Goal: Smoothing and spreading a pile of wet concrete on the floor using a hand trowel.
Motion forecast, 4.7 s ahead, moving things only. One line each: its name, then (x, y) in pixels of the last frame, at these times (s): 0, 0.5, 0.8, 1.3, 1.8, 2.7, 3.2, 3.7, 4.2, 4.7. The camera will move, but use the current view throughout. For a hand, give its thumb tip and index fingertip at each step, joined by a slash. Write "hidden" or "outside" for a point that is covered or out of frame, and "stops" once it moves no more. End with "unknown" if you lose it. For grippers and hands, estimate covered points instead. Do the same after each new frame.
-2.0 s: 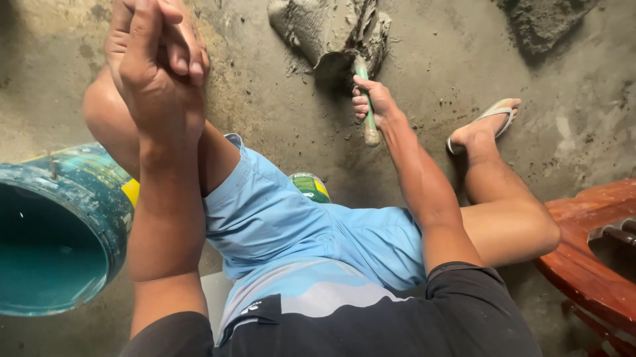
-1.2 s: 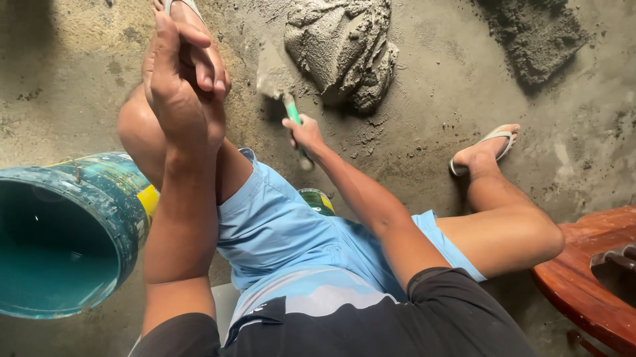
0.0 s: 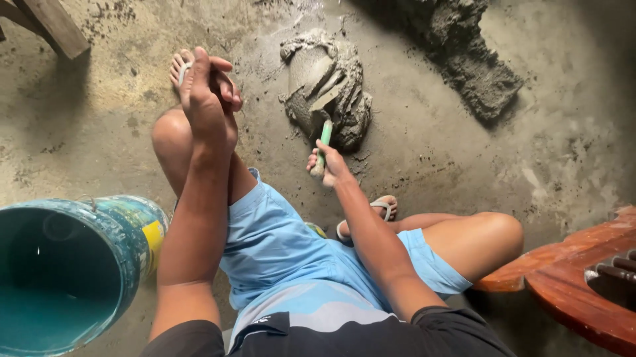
green-handled trowel: (327, 119) (332, 127) (333, 125) (331, 120) (334, 117) (332, 127) (345, 133) (365, 132) (367, 122) (372, 112)
left hand: (196, 54)/(226, 69) (172, 97)/(166, 91) (176, 134)/(179, 117) (157, 108)/(185, 115) (185, 87)/(204, 101) (177, 162)/(163, 124) (309, 293)/(326, 259) outside (384, 337)/(395, 324) (364, 251)/(394, 267)
right hand: (319, 140)/(317, 150) (342, 164)/(339, 169) (339, 156)/(334, 162) (336, 153)/(331, 160) (339, 149)/(336, 157) (330, 152)/(329, 155) (344, 163)/(344, 161) (362, 160)/(366, 159) (375, 157)/(367, 152) (375, 167)/(364, 157)

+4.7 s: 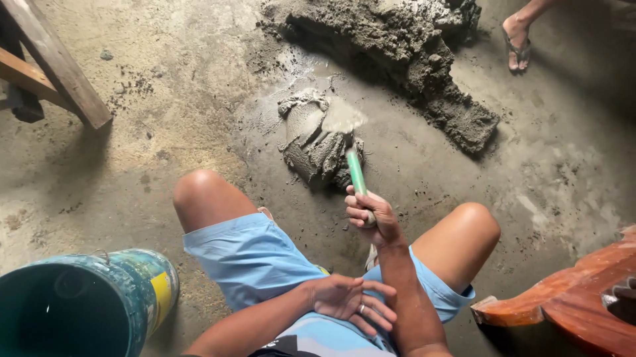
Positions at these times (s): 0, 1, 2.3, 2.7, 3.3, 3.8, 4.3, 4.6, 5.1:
green-handled trowel: (351, 147) (360, 145) (320, 185) (326, 212) (319, 185) (320, 174) (295, 212) (293, 188) (310, 168)
left hand: (359, 278)/(391, 293) (319, 315)/(326, 300) (171, 203)/(144, 180) (188, 181)/(178, 175) (185, 186)/(175, 181) (182, 183)/(174, 182) (185, 185)/(176, 182) stops
right hand: (359, 195)/(350, 188) (355, 185)/(360, 174) (328, 201)/(337, 201) (339, 230)/(345, 230) (324, 200)/(330, 204) (315, 186)/(323, 194) (302, 230)/(304, 225) (299, 207)/(302, 203) (302, 186)/(304, 185)

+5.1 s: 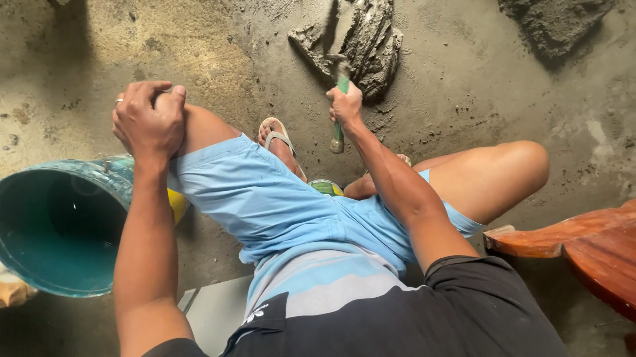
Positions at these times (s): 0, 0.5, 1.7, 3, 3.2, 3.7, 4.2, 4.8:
green-handled trowel: (342, 67) (321, 62) (310, 73) (330, 90) (343, 97) (334, 106) (327, 109) (336, 108)
left hand: (179, 89)/(169, 88) (183, 89)/(170, 85) (184, 94)/(171, 91) (192, 95)/(179, 91) (203, 93)/(190, 88) (210, 86)/(196, 81) stops
right hand: (330, 91)/(332, 90) (322, 97)/(327, 81) (311, 98)/(313, 100) (325, 130)/(336, 139) (342, 135)/(349, 140) (340, 145)/(345, 146) (332, 148)/(337, 151) (345, 139)/(351, 141)

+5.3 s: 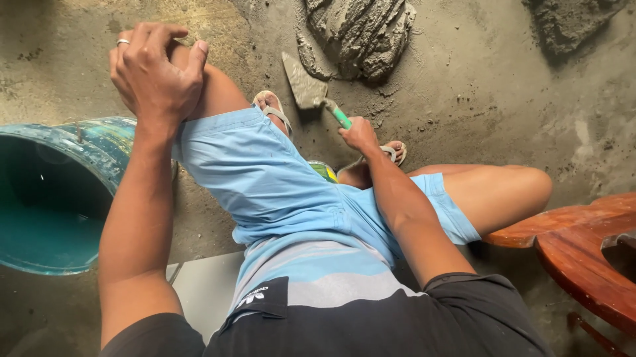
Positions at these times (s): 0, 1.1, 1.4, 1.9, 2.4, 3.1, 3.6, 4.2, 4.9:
green-handled trowel: (326, 102) (375, 42) (365, 43) (369, 45) (352, 95) (344, 99) (349, 91) (341, 87) (374, 56)
left hand: (201, 42)/(186, 36) (200, 39)/(185, 32) (203, 40)/(187, 34) (214, 35)/(196, 23) (225, 35)/(205, 25) (226, 37)/(207, 31) (224, 38)/(200, 39) (217, 38)/(203, 31) (217, 34)/(202, 27)
right hand: (343, 132)/(345, 133) (370, 61)/(362, 87) (363, 66)/(356, 91) (356, 85)/(371, 97) (360, 131)/(365, 128) (356, 133)/(359, 132) (364, 128)/(366, 120) (344, 110)/(353, 120) (366, 67)/(363, 92)

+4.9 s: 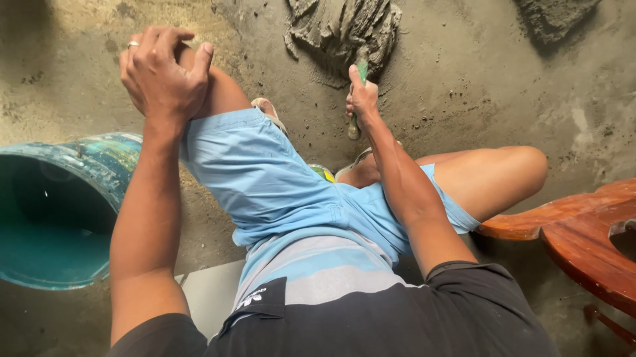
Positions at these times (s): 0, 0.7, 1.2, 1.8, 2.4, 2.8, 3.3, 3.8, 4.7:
green-handled trowel: (362, 56) (338, 57) (362, 52) (365, 46) (366, 51) (354, 57) (368, 36) (404, 62) (465, 24)
left hand: (207, 44)/(193, 38) (210, 49)/(193, 41) (208, 50)/(192, 44) (204, 45)/(190, 43) (205, 44)/(190, 42) (208, 49)/(193, 43) (193, 36)/(181, 32) (217, 42)/(205, 35) (292, 76)/(279, 73)
right hand: (354, 67)/(354, 91) (330, 90)/(337, 101) (347, 85)/(351, 95) (349, 84)/(354, 90) (346, 88)/(353, 96) (337, 97)/(340, 104) (346, 77)/(351, 79) (363, 97)/(361, 107) (410, 76)/(412, 78)

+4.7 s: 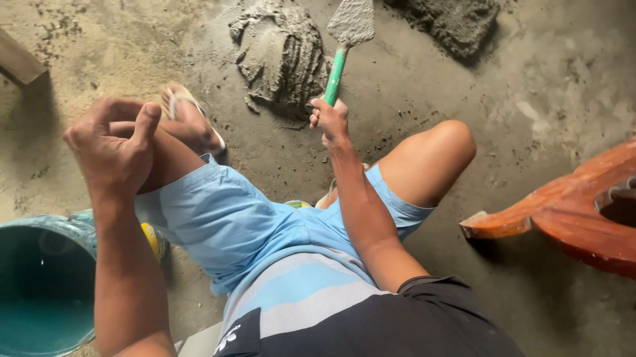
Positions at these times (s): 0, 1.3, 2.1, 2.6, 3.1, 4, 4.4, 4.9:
green-handled trowel: (343, 48) (157, 33) outside hidden hidden hidden outside outside
left hand: (154, 107)/(144, 107) (173, 32)/(170, 39) outside outside outside outside outside outside
right hand: (315, 100)/(318, 101) (406, 65)/(391, 69) (382, 32)/(384, 34) (431, 103)/(428, 102) (396, 73)/(395, 76) (381, 70)/(391, 69) (379, 58)/(392, 56) (384, 57)/(400, 55)

